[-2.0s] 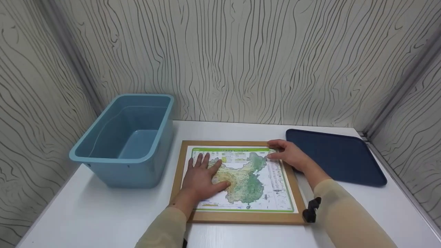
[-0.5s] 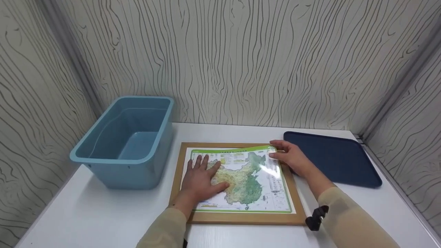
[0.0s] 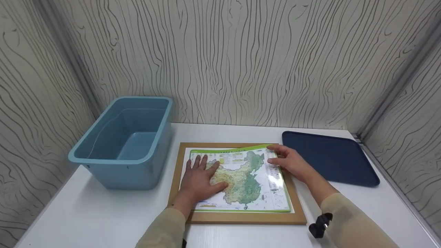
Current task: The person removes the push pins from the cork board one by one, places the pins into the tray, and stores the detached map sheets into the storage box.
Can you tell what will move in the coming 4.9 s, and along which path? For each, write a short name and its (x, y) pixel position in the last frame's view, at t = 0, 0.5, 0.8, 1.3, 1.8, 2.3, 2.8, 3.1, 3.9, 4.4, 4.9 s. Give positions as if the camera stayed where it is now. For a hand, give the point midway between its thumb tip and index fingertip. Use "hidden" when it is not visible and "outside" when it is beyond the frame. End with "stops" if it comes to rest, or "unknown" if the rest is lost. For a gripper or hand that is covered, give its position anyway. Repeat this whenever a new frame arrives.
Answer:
green-bordered laminated map sheet: (237, 179) (237, 179) (237, 178) (237, 178) (237, 178) (236, 178) (237, 178) (238, 177) (243, 167) (247, 160) (246, 160)
right hand: (272, 160) (273, 164) (273, 166) (274, 168) (276, 170) (276, 172) (277, 172) (277, 171) (287, 165) (292, 159) (293, 159)

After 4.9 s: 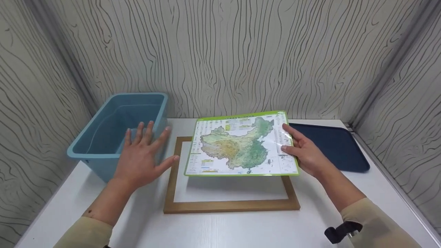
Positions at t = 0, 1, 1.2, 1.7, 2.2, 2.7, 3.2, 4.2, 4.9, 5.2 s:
green-bordered laminated map sheet: (241, 143) (240, 143) (241, 143) (241, 143) (239, 144) (242, 144) (242, 145) (247, 146) stops
left hand: (178, 150) (151, 176) (151, 183) (161, 191) (179, 199) unknown

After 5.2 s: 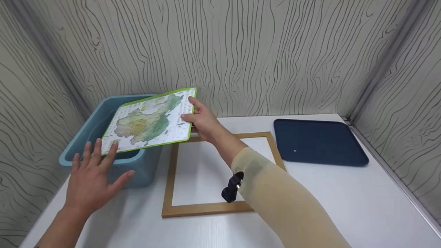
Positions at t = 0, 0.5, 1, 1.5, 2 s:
green-bordered laminated map sheet: (150, 121) (151, 127) (151, 129) (147, 130) hidden
right hand: (190, 112) (184, 115) (178, 118) (170, 120) unknown

